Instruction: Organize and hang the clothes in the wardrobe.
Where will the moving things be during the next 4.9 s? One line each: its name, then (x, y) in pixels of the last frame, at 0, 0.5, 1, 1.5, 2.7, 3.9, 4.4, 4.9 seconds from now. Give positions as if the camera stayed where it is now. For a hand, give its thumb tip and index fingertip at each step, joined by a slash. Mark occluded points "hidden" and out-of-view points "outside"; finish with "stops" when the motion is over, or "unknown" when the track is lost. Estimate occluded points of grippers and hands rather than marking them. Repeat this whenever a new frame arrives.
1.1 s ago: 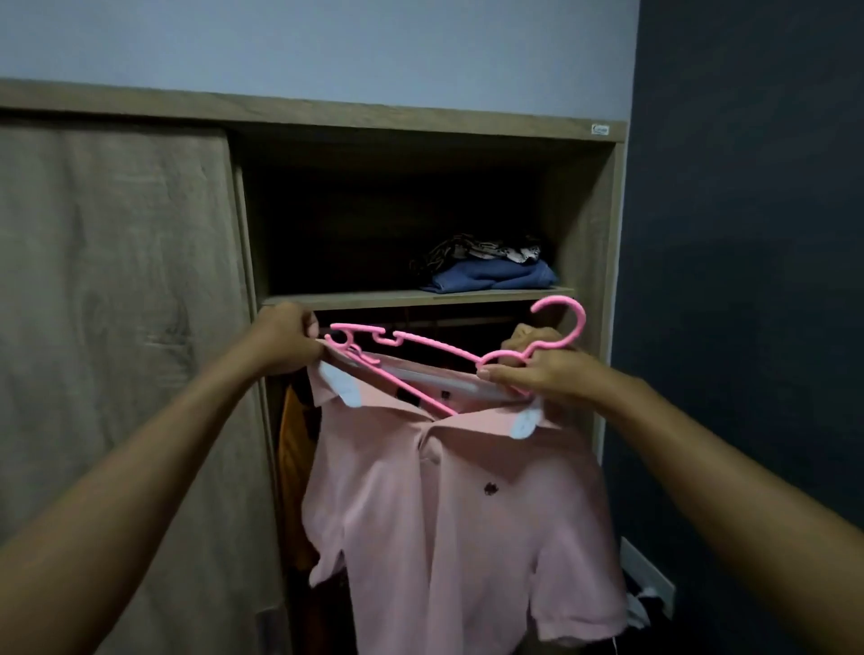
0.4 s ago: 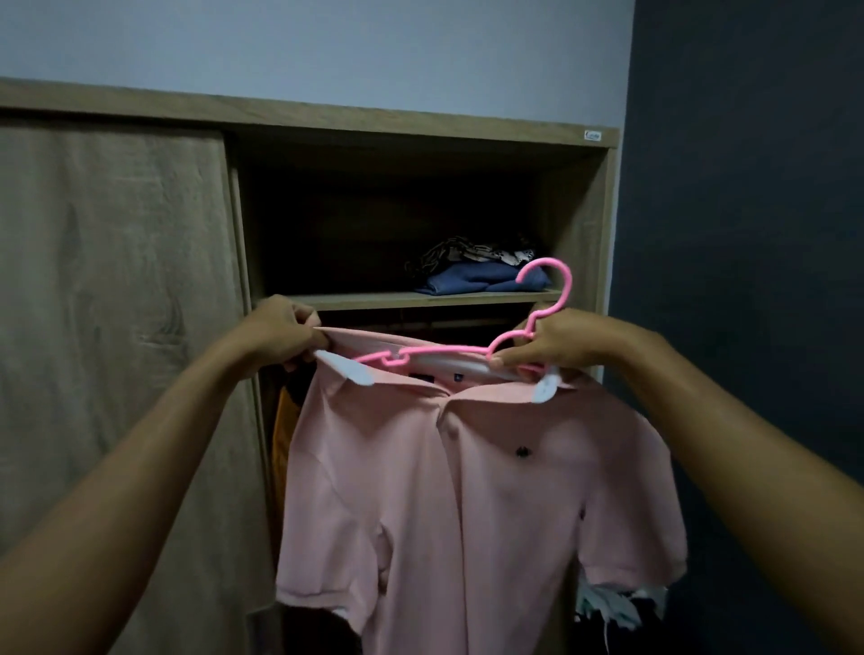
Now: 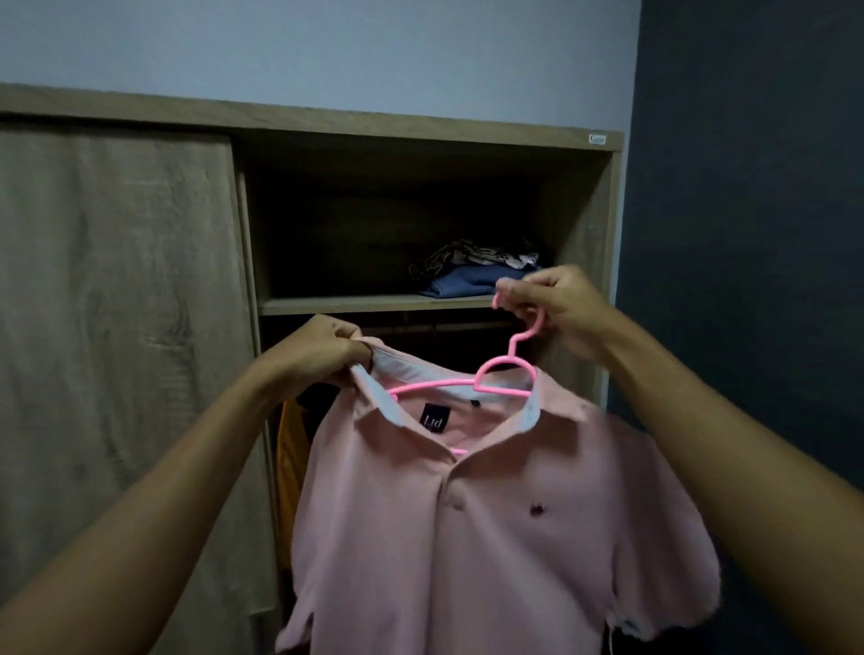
pink polo shirt: (479, 533) (472, 540) (435, 534) (431, 526) (445, 561) (607, 540) (582, 507) (599, 505)
pink plastic hanger: (504, 375) (465, 369) (444, 374) (421, 336) (436, 360) (536, 390) (542, 382) (549, 385)
left hand: (364, 363)/(362, 366) (377, 332)/(371, 339) (398, 356)/(384, 380) (415, 373)/(359, 406) (413, 363)/(391, 399) (488, 389)/(488, 383) (494, 398)/(482, 394) (498, 393)/(483, 397)
right hand: (495, 289)/(499, 311) (463, 283)/(473, 308) (426, 292)/(439, 313) (399, 247)/(409, 265) (487, 352)/(487, 379) (564, 396)/(570, 409) (560, 387)/(565, 404) (570, 390)/(577, 407)

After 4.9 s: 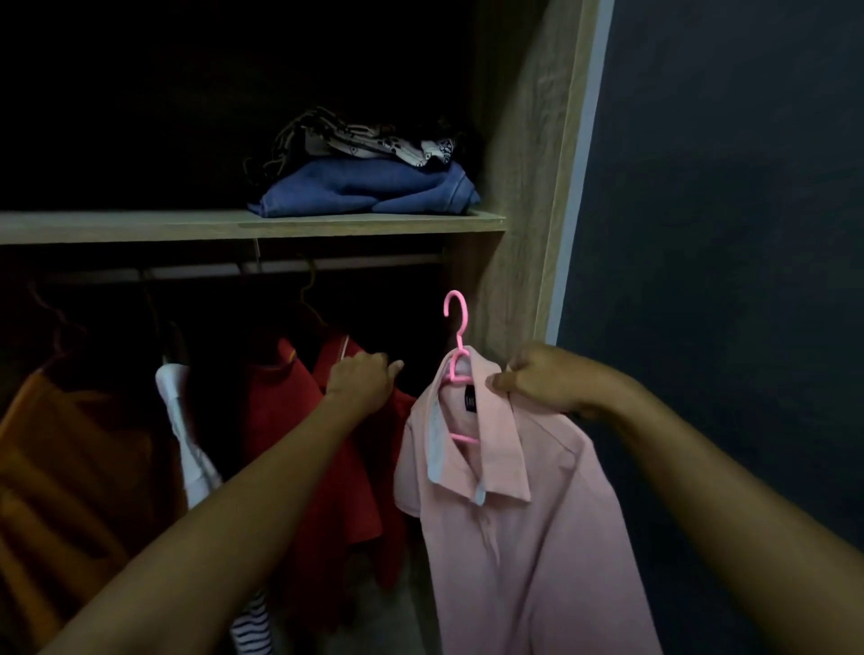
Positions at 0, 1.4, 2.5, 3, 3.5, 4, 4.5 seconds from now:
pink polo shirt: (524, 533) (417, 484) (368, 492) (368, 492) (368, 492) (368, 492) hidden
pink plastic hanger: (459, 366) (397, 304) hidden hidden hidden hidden hidden
red shirt with white trim: (378, 446) (329, 478) (314, 455) (314, 455) (314, 455) hidden hidden
wooden sliding wardrobe door: hidden hidden outside outside outside (277, 507) (413, 484)
left hand: (398, 364)/(379, 368) (322, 381)/(297, 380) outside outside (53, 515)/outside (338, 464)/(304, 424) (409, 451)/(380, 412)
right hand: (489, 377)/(501, 401) (402, 325)/(411, 346) outside outside outside (418, 604)/(419, 634) (471, 583)/(475, 609)

